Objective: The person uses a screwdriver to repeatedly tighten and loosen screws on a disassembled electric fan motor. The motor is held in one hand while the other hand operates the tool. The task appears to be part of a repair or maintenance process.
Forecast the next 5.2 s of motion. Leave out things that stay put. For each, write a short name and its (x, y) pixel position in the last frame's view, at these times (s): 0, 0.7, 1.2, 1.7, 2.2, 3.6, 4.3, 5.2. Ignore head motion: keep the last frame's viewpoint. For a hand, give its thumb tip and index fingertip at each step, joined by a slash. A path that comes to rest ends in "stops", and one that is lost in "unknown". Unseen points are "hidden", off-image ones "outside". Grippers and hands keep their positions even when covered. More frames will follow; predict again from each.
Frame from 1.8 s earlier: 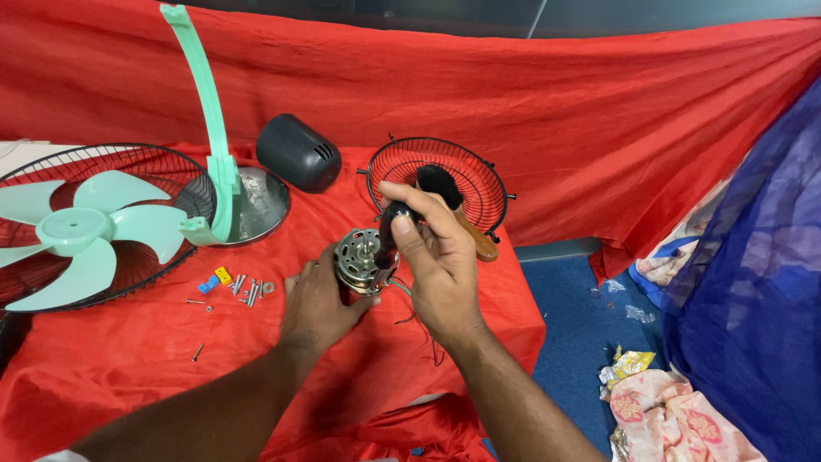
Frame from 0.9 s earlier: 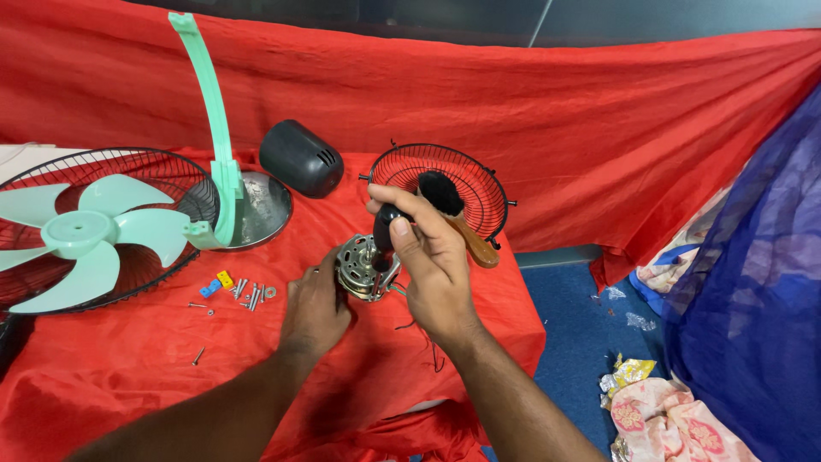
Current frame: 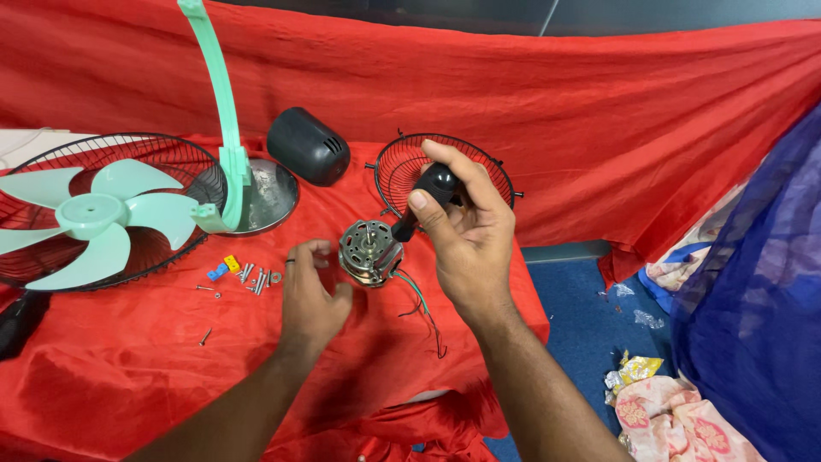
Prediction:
black-handled screwdriver: (410, 221) (411, 223) (427, 228) (429, 231) (413, 235) (394, 230) (390, 225) (385, 230)
left hand: (340, 284)/(325, 244) (339, 284)/(334, 275) (371, 283)/(330, 214) (373, 261)/(340, 225) (371, 250)/(363, 271) (371, 251)/(374, 269) (369, 249)/(369, 272) (380, 249)/(371, 272)
right hand: (411, 196)/(429, 148) (415, 198)/(432, 149) (433, 201)/(450, 157) (434, 204)/(450, 160) (410, 215)/(430, 172) (389, 206)/(404, 161) (385, 201)/(395, 151) (370, 204)/(379, 165)

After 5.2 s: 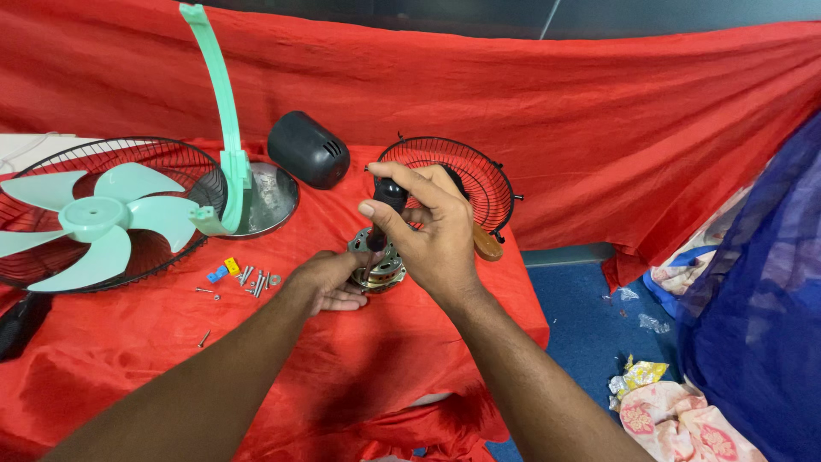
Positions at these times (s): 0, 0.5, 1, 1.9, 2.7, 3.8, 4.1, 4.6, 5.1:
left hand: (379, 251)/(372, 275) (381, 255)/(371, 277) (381, 256)/(370, 278) (384, 261)/(372, 273) (386, 266)/(377, 273) (389, 261)/(376, 270) (388, 261)/(373, 261) (397, 265)/(380, 270) (396, 262)/(383, 267)
right hand: (364, 205)/(374, 166) (359, 212)/(355, 174) (371, 214)/(365, 175) (367, 200)/(385, 198) (390, 172)/(397, 208) (371, 176)/(354, 181) (356, 179)/(357, 176) (356, 200)/(360, 172) (362, 196)/(361, 167)

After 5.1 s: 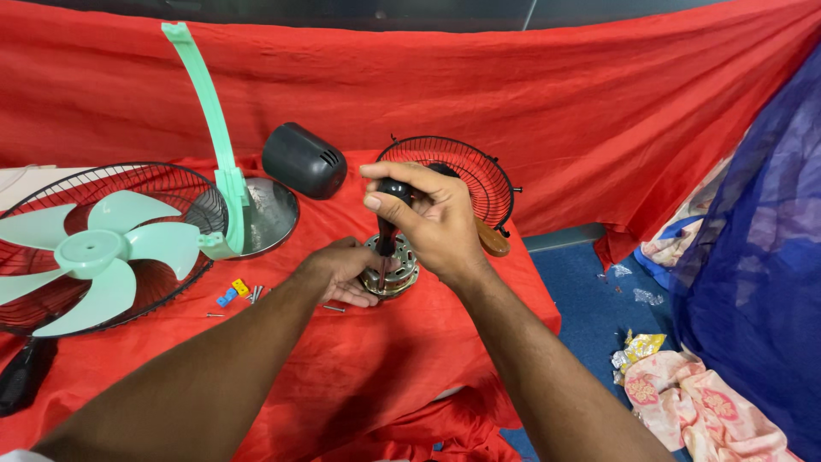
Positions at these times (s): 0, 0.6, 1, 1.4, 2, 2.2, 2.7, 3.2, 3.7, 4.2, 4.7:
black-handled screwdriver: (386, 236) (397, 239) (398, 238) (376, 245) (394, 253) (398, 245) (406, 244) (398, 239) (399, 238) (399, 243) (399, 246)
left hand: (400, 261)/(386, 268) (398, 265)/(383, 269) (390, 263)/(383, 273) (384, 255)/(383, 276) (390, 257)/(388, 281) (392, 261)/(387, 279) (393, 261)/(384, 281) stops
right hand: (369, 201)/(365, 172) (395, 157)/(401, 199) (392, 177)/(396, 204) (353, 202)/(348, 195) (362, 222)/(365, 195) (388, 206)/(373, 180) (391, 208)/(391, 181) (398, 196)/(378, 169) (400, 197)/(387, 164) (389, 208)/(385, 178) (380, 207)/(384, 184)

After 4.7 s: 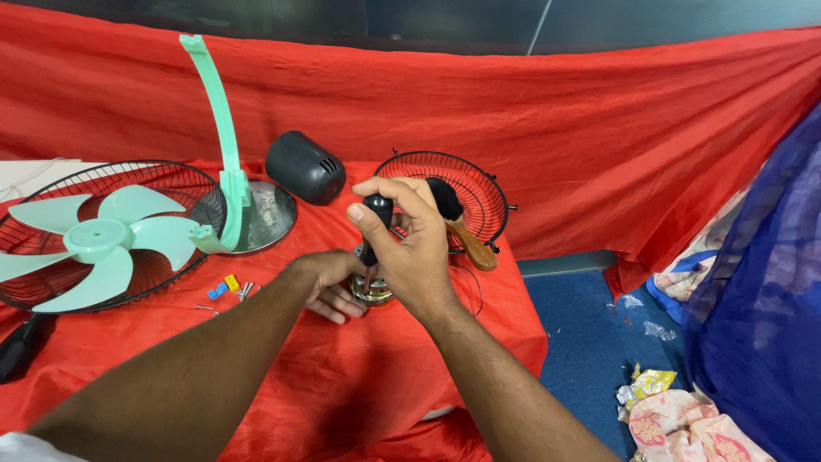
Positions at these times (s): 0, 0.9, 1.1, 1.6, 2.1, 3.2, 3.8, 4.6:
right hand: (353, 211)/(359, 189) (358, 206)/(357, 191) (369, 193)/(351, 182) (381, 190)/(358, 180) (384, 193)/(368, 190) (379, 196)/(371, 180) (369, 201)/(367, 189) (371, 206)/(365, 198)

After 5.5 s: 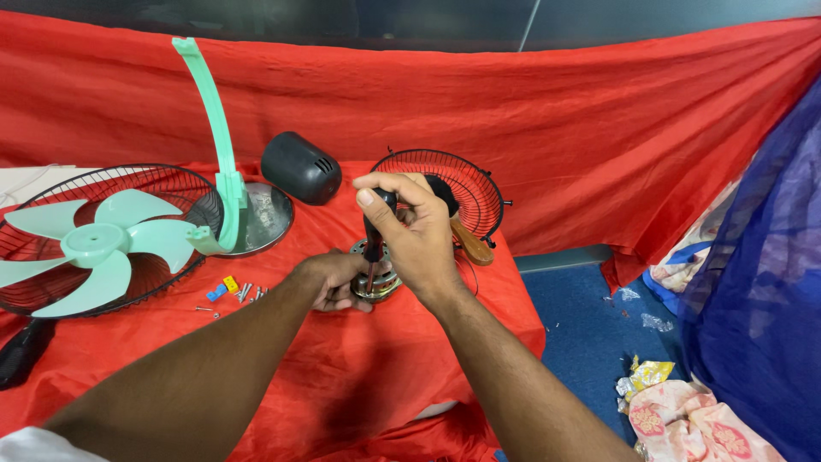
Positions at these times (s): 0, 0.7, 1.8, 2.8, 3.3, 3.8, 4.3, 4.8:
right hand: (364, 198)/(359, 186) (369, 192)/(366, 182) (392, 184)/(361, 191) (379, 190)/(369, 185) (381, 189)/(366, 185) (373, 196)/(359, 182) (364, 193)/(360, 187) (359, 191)/(354, 192)

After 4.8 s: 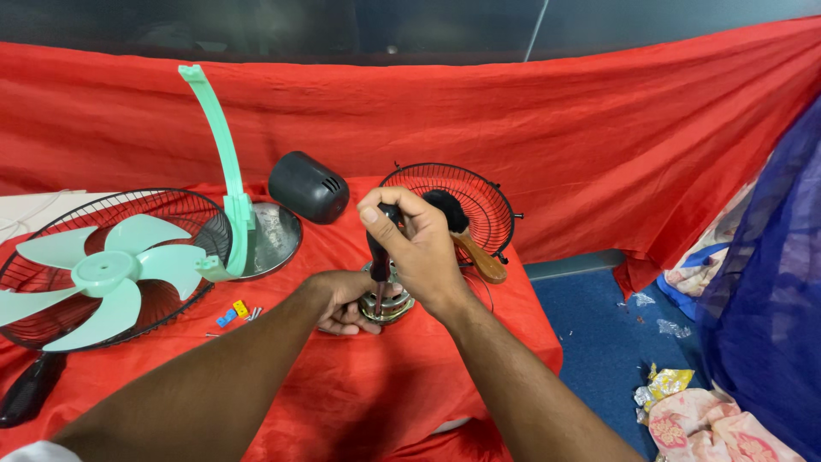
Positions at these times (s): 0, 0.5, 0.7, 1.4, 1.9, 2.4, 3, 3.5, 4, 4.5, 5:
right hand: (365, 210)/(359, 211) (385, 203)/(359, 203) (375, 212)/(365, 208) (403, 204)/(374, 211) (391, 210)/(368, 205) (369, 219)/(369, 212) (364, 230)/(366, 220) (371, 221)/(360, 199) (371, 229)/(360, 203) (367, 232)/(367, 213) (368, 222)/(368, 204)

